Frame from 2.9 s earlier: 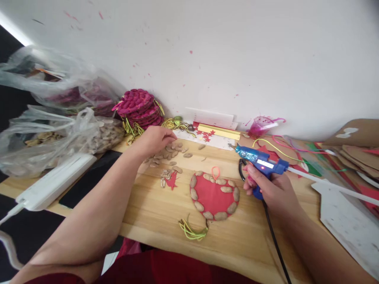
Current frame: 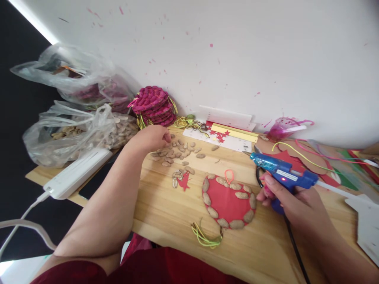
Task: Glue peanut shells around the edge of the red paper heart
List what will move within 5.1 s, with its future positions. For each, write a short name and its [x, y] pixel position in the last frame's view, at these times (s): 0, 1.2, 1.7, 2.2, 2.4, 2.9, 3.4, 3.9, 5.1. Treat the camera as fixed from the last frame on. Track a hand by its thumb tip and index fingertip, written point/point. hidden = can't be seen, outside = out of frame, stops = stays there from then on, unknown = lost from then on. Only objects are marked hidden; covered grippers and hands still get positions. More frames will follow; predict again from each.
peanut shell: hidden hidden hidden [188, 144] [199, 152] [220, 189] [218, 188] stops
left hand: [164, 145]/[169, 144] [165, 143]/[168, 143] [168, 145]/[170, 144] [189, 145]/[187, 144] [203, 156]/[199, 153] [224, 191]/[221, 193] [224, 189]/[221, 189] [217, 171]/[210, 174] [206, 190]/[207, 184]

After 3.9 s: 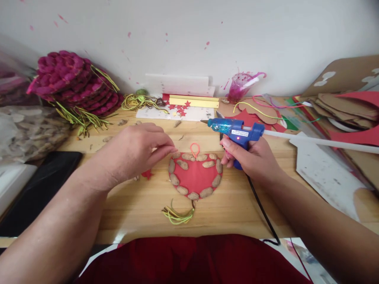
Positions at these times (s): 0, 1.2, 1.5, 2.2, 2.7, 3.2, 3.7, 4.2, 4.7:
blue hot glue gun: [237, 133] [237, 132] [237, 132] [239, 132] [240, 132] [240, 133] [240, 134] [255, 137] [249, 151]
peanut shell: [182, 164] [182, 164] [182, 164] [185, 167] [185, 167] [186, 166] [186, 166] [185, 142] [181, 134]
left hand: [175, 149]/[172, 153] [171, 171]/[173, 164] [170, 171]/[171, 167] [184, 162]/[187, 164] [187, 166]/[187, 167] [187, 165]/[187, 166] [186, 165]/[184, 168] [187, 146]/[180, 150] [182, 139]/[176, 145]
right hand: [218, 141]/[224, 144] [218, 142]/[223, 146] [218, 141]/[223, 146] [219, 141]/[224, 146] [219, 141]/[224, 146] [220, 141]/[224, 147] [221, 144]/[223, 149] [237, 148]/[228, 159] [232, 162]/[224, 174]

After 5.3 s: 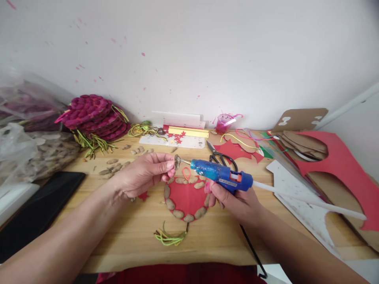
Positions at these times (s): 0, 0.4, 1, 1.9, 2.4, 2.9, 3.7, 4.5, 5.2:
right hand: [210, 185]/[209, 194] [210, 185]/[210, 196] [209, 186]/[211, 200] [207, 188]/[210, 202] [209, 191]/[210, 201] [207, 189]/[209, 202] [207, 190]/[209, 200] [206, 191]/[208, 199] [207, 189]/[209, 202]

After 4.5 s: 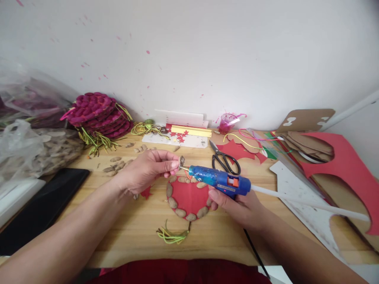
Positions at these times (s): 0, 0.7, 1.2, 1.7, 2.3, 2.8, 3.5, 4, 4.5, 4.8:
blue hot glue gun: [221, 181] [223, 178] [223, 179] [225, 178] [223, 164] stops
peanut shell: [181, 162] [182, 165] [182, 166] [182, 166] [181, 185] stops
left hand: [182, 165]/[179, 164] [183, 168]/[180, 166] [184, 169]/[179, 168] [185, 169]/[180, 169] [177, 185]/[177, 187] [182, 187]/[180, 187] [181, 186]/[182, 185] [179, 183]/[179, 186] [175, 175]/[177, 179] [173, 172]/[174, 177]
right hand: [209, 191]/[211, 199] [210, 189]/[212, 202] [210, 189]/[213, 201] [210, 191]/[212, 200] [209, 172]/[211, 176] stops

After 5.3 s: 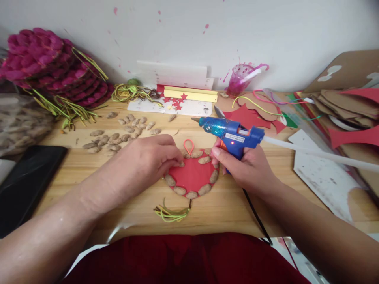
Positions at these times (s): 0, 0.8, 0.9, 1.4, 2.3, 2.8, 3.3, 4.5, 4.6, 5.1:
blue hot glue gun: [233, 135] [232, 135] [232, 135] [233, 134] [234, 132] [235, 131] [236, 132] [237, 134] [234, 135] [228, 141]
left hand: [177, 158]/[182, 164] [177, 159]/[183, 168] [177, 159]/[183, 168] [178, 152]/[182, 160] [185, 152]/[180, 147] [185, 157]/[181, 149] [187, 160]/[181, 149] [184, 156]/[180, 153] stops
right hand: [212, 148]/[216, 155] [212, 148]/[215, 154] [212, 148]/[215, 154] [212, 148]/[216, 149] [212, 146]/[217, 147] [212, 145]/[217, 147] [211, 141]/[216, 144] [213, 144]/[215, 147] [211, 146]/[214, 148] [210, 152]/[208, 157]

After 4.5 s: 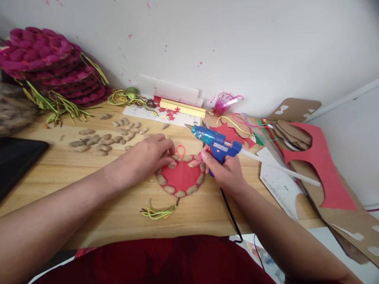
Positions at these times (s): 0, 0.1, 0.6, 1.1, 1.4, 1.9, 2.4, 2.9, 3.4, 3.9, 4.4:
blue hot glue gun: [219, 144] [217, 145] [212, 150] [214, 151] [215, 150] [221, 143] [227, 139] [226, 138] [224, 139] stops
left hand: [173, 160]/[170, 158] [173, 160]/[171, 158] [172, 160]/[170, 158] [172, 160]/[172, 157] [174, 162]/[172, 156] [174, 160]/[172, 153] [104, 111]/[112, 113] [112, 119]/[112, 114] [103, 115]/[104, 115] [102, 111]/[102, 120] [94, 109]/[102, 110]
right hand: [200, 150]/[202, 154] [199, 152]/[201, 155] [197, 158]/[195, 161] [197, 158]/[194, 161] [197, 157]/[193, 161] [202, 149]/[203, 157] [206, 144]/[208, 148] [207, 143]/[210, 147] [206, 144]/[207, 148] stops

